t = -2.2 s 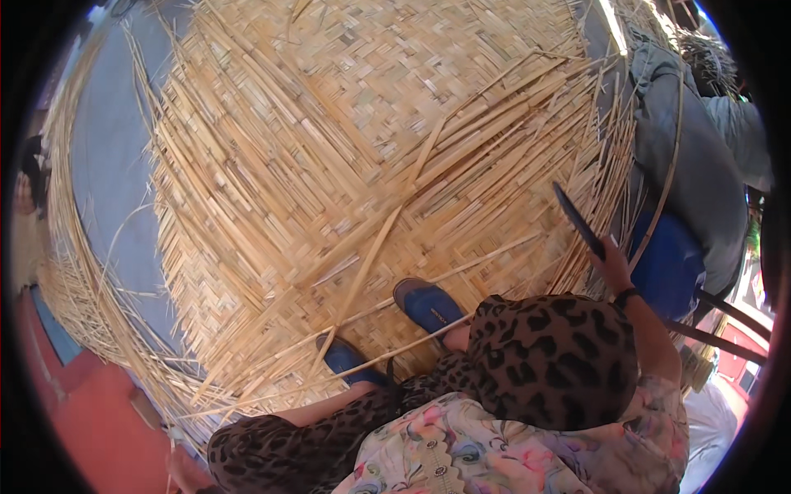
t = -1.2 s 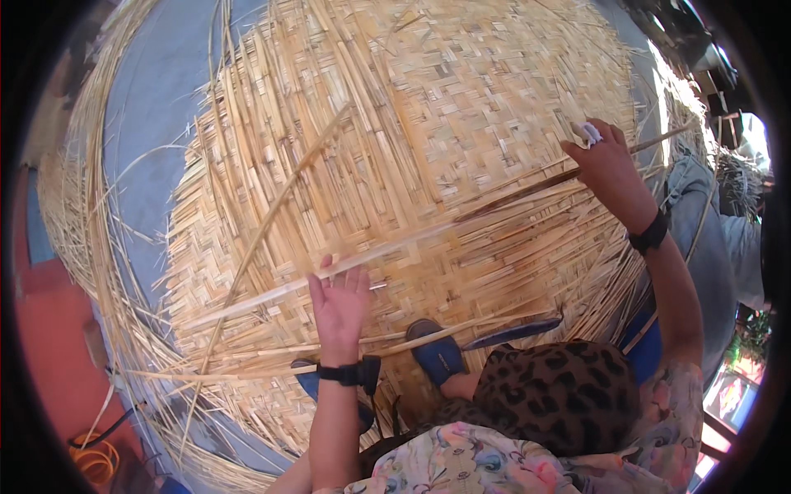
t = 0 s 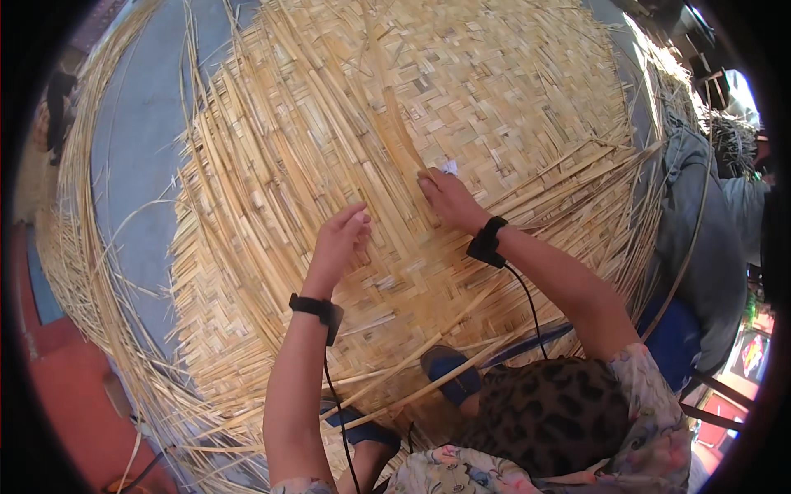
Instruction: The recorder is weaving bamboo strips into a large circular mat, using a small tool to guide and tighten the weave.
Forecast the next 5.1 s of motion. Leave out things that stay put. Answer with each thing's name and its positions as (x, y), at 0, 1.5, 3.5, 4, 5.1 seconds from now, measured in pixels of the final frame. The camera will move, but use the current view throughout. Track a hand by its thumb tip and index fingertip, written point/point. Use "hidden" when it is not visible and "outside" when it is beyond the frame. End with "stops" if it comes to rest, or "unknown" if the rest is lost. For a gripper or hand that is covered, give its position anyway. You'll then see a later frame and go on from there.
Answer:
long flat bamboo strip: (414, 235) (418, 220) (362, 262) (375, 289) (327, 287)
left hand: (358, 215)/(362, 206) (329, 147)/(299, 131) (268, 317)/(272, 305) (319, 230)/(317, 230) (239, 336)/(251, 311)
right hand: (424, 177)/(425, 177) (414, 219)/(411, 211) (392, 257)/(372, 243) (380, 276)/(383, 266) (346, 273)/(333, 263)

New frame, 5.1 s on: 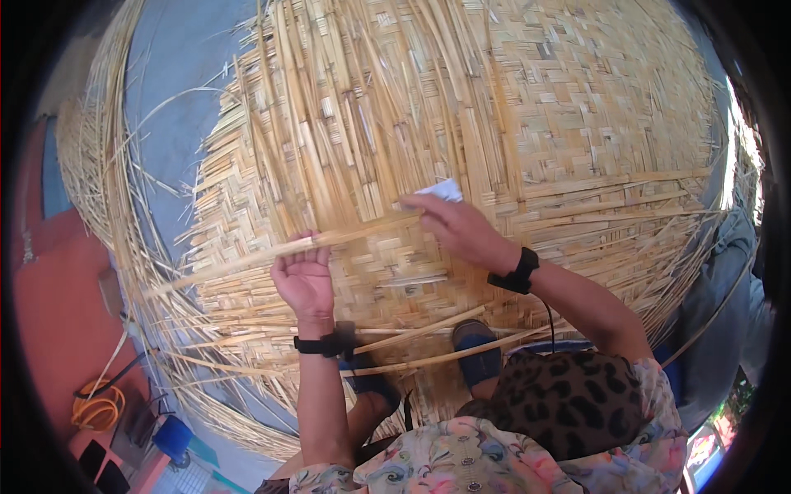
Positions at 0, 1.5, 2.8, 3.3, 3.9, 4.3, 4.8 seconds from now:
long flat bamboo strip: (383, 225) (382, 207) (296, 218) (291, 222) (277, 301) stops
left hand: (271, 254)/(292, 230) (394, 153)/(393, 137) (281, 203)/(314, 209) (312, 206)/(322, 191) (239, 283)/(234, 277) (283, 200)/(290, 203) (256, 204)/(276, 201)
right hand: (423, 221)/(410, 205) (402, 224)/(405, 216) (351, 248)/(354, 238) (352, 241)/(342, 225) (428, 245)/(414, 214) (428, 255)/(414, 217) (433, 254)/(424, 217)

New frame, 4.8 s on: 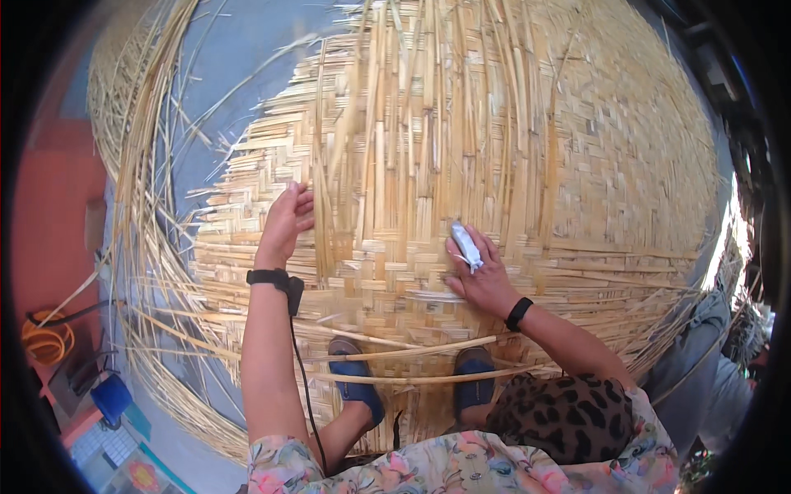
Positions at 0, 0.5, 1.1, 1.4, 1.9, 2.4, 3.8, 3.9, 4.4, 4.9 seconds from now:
long split bamboo strip: hidden hidden hidden hidden (601, 413) (587, 408) hidden (760, 195) hidden (584, 280)
left hand: (293, 182)/(310, 187) (409, 253)/(413, 232) (446, 262)/(446, 240) (516, 367)/(535, 361) (471, 308)/(485, 297) (519, 341)/(525, 341) unknown
right hand: (452, 278)/(453, 241) (454, 295)/(449, 275) (535, 284)/(532, 269) (499, 337)/(500, 330) (583, 372)/(588, 361) (573, 396)/(578, 397) (511, 406)/(506, 410) (554, 393)/(542, 398) unknown

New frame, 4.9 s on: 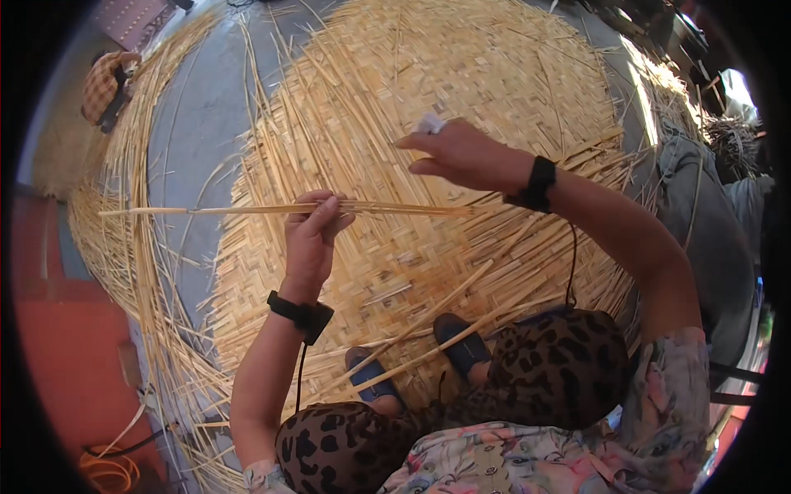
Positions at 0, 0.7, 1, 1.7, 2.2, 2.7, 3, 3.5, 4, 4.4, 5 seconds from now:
long split bamboo strip: (402, 209) (360, 245) (378, 263) (371, 235) (374, 228) (351, 236) (355, 239) (340, 261) (309, 272) (335, 280) (334, 262)
left hand: (329, 201)/(329, 193) (306, 264)/(305, 259) (312, 265)/(310, 258) (346, 241)/(347, 237) (312, 195)/(337, 197) (300, 255)/(290, 238) (292, 281)/(292, 278) (302, 275)/(309, 275) (293, 286)/(287, 281) (308, 250)/(316, 264) (306, 239)/(325, 241)
right hand: (416, 169)/(406, 145) (412, 241)/(420, 234) (409, 269)/(415, 270) (385, 209)/(380, 215) (384, 211)/(377, 211) (394, 227)/(397, 229) (410, 229)/(414, 228) (416, 227)/(417, 224) (349, 262)/(349, 259) (357, 276)/(358, 272) (347, 258)/(352, 259)

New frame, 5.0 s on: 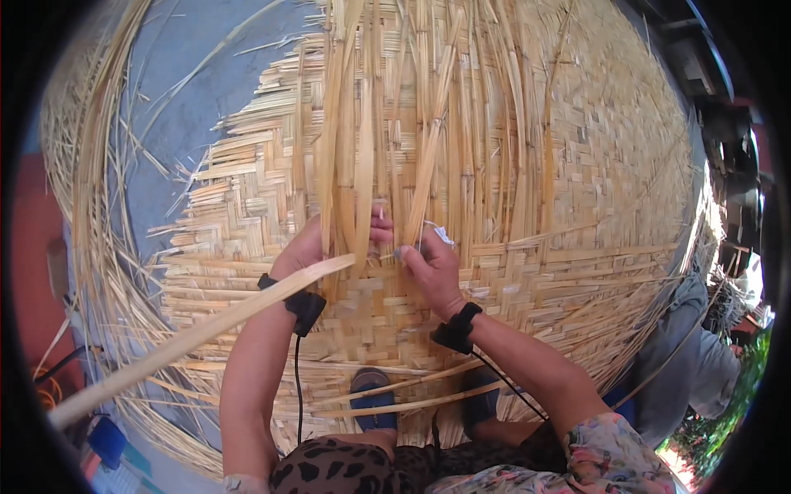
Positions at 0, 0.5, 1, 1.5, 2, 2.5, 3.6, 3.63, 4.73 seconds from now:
long split bamboo strip: (389, 256) (379, 264) (368, 256) (366, 251) (464, 257) hidden hidden hidden hidden
thin bamboo sliver: hidden hidden hidden hidden (572, 238) (576, 212) (487, 216) (479, 215) (564, 241)
left hand: (358, 202)/(382, 212) (307, 232)/(300, 216) (273, 242)/(271, 249) (279, 244)/(281, 248) (205, 332)/(206, 323) (476, 238)/(477, 213) (484, 253)/(483, 265) (483, 251)/(481, 263) (572, 244)/(588, 222)
right hand: (403, 250)/(407, 251) (392, 257)/(383, 243) (500, 245)/(497, 235) (505, 251)/(511, 253) (513, 263)/(517, 249) (590, 199)/(579, 191) (512, 203)/(504, 201) (505, 199)/(500, 198) (581, 236)/(581, 225)

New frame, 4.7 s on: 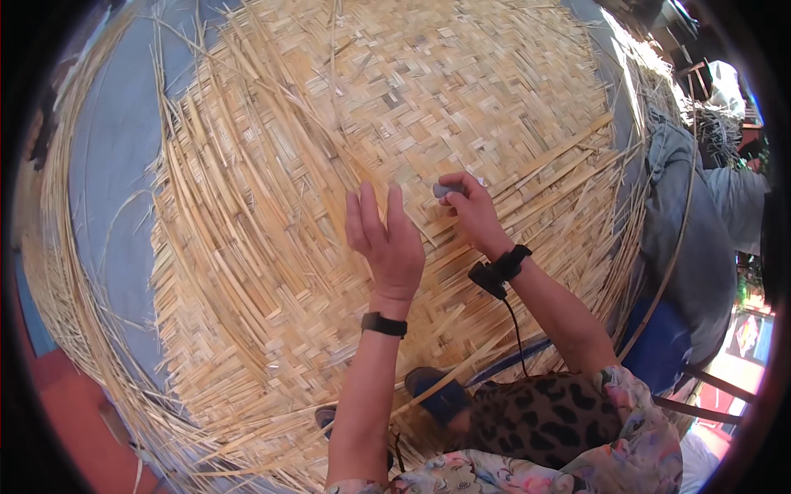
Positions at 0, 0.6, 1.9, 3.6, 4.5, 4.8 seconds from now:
thin bamboo sliver: (430, 212) (397, 212) (404, 167) (410, 206) (399, 207) (403, 199)
left hand: (401, 224)/(393, 195) (367, 218)/(364, 218) (362, 209)/(369, 201) (359, 225)/(378, 201) (368, 234)/(380, 220) (372, 235)/(379, 221)
right hand: (446, 195)/(441, 185) (392, 214)/(392, 208) (398, 141)/(382, 131) (418, 199)/(421, 198) (412, 197)/(410, 193) (414, 194)/(411, 188)

